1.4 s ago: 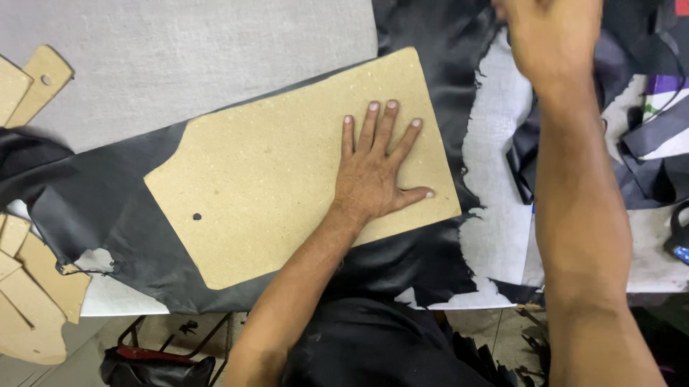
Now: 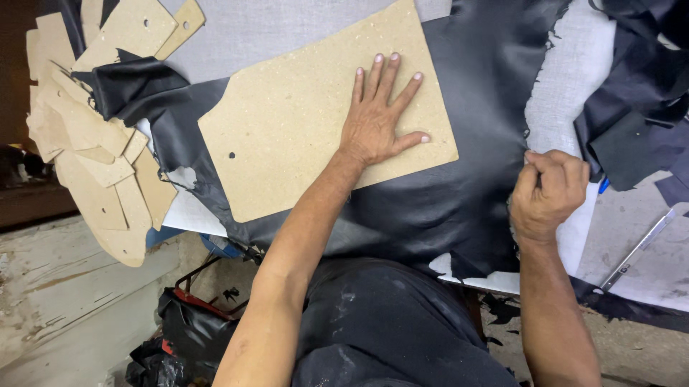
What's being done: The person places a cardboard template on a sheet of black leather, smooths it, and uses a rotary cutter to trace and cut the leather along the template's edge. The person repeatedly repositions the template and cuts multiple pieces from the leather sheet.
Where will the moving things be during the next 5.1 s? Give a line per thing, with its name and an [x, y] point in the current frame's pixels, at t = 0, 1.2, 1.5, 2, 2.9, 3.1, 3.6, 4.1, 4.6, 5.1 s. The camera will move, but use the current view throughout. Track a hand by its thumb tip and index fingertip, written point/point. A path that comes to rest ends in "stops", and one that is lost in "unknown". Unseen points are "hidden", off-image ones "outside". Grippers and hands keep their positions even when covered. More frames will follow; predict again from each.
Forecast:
large cardboard template with hole: [328, 118] [319, 117] [338, 112] [366, 115] [368, 121] [367, 111] [361, 115] [363, 119] [354, 114] [321, 130]
black leather sheet: [393, 204] [341, 202] [381, 209] [389, 213] [410, 214] [407, 205] [409, 214] [356, 218] stops
left hand: [432, 138]/[418, 72] [426, 215]/[438, 177] [381, 164]/[357, 116] [410, 172]/[389, 120] [466, 161]/[467, 88] [459, 160]/[465, 85] [473, 166]/[461, 95] [478, 169]/[471, 96] [380, 158]/[357, 109] [290, 190]/[257, 154]
right hand: [535, 157]/[533, 154] [530, 146]/[535, 145] [549, 138]/[558, 135] [520, 159]/[513, 144] [517, 180]/[533, 177] [514, 179]/[529, 177] [512, 174]/[519, 169] [495, 161]/[503, 144] [427, 135]/[463, 100] [417, 145]/[447, 84]

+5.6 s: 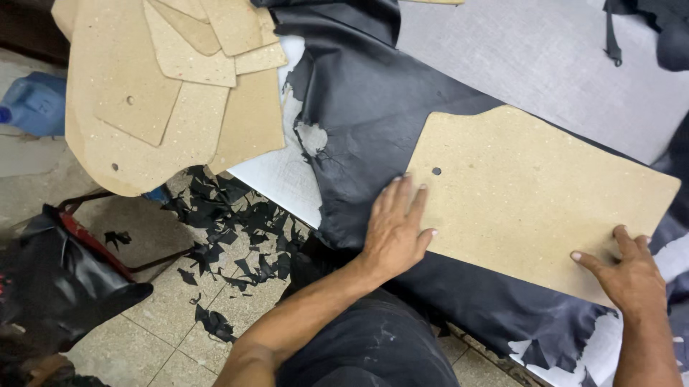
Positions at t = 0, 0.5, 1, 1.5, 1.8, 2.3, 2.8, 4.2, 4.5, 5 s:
large cardboard template with hole: [538, 202] [588, 215] [631, 235] [619, 231] [614, 228] [579, 225] [590, 230] [584, 222] stops
slim metal cutting knife: outside outside outside outside outside outside outside outside [580, 147] [602, 151]
left hand: [434, 233]/[424, 186] [544, 358]/[562, 322] [663, 376]/[660, 368] outside/[682, 379] [538, 335]/[531, 298] [527, 232]/[498, 173] [521, 240]/[495, 175] [586, 246]/[579, 179] [590, 243]/[569, 165] [582, 231]/[560, 151]
right hand: [570, 253]/[623, 226] [582, 256]/[617, 235] [586, 265]/[623, 243] [590, 256]/[628, 232] [589, 261]/[637, 235] [600, 272]/[637, 252] [616, 281]/[652, 264] [675, 293]/outside [591, 166]/[581, 145] [607, 179]/[604, 152]

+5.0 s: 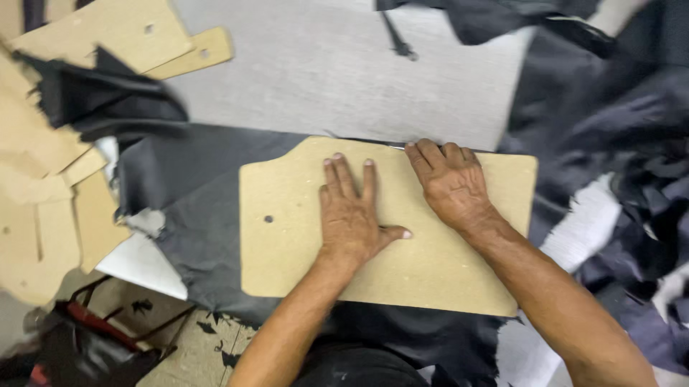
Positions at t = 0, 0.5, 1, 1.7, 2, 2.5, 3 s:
slim metal cutting knife: [409, 148] [627, 173] [605, 183] [579, 187] [564, 204] [562, 381] [324, 318]
left hand: [413, 237]/[369, 160] [527, 270]/[540, 191] [528, 271]/[538, 179] [520, 272]/[541, 179] [514, 271]/[535, 181] [519, 271]/[530, 199] [308, 270]/[336, 222]
right hand: [434, 172]/[418, 146] [614, 202]/[598, 165] [594, 192]/[599, 172] [557, 194]/[566, 170] [549, 206]/[556, 184] [557, 371]/[560, 351] [354, 314]/[334, 300]

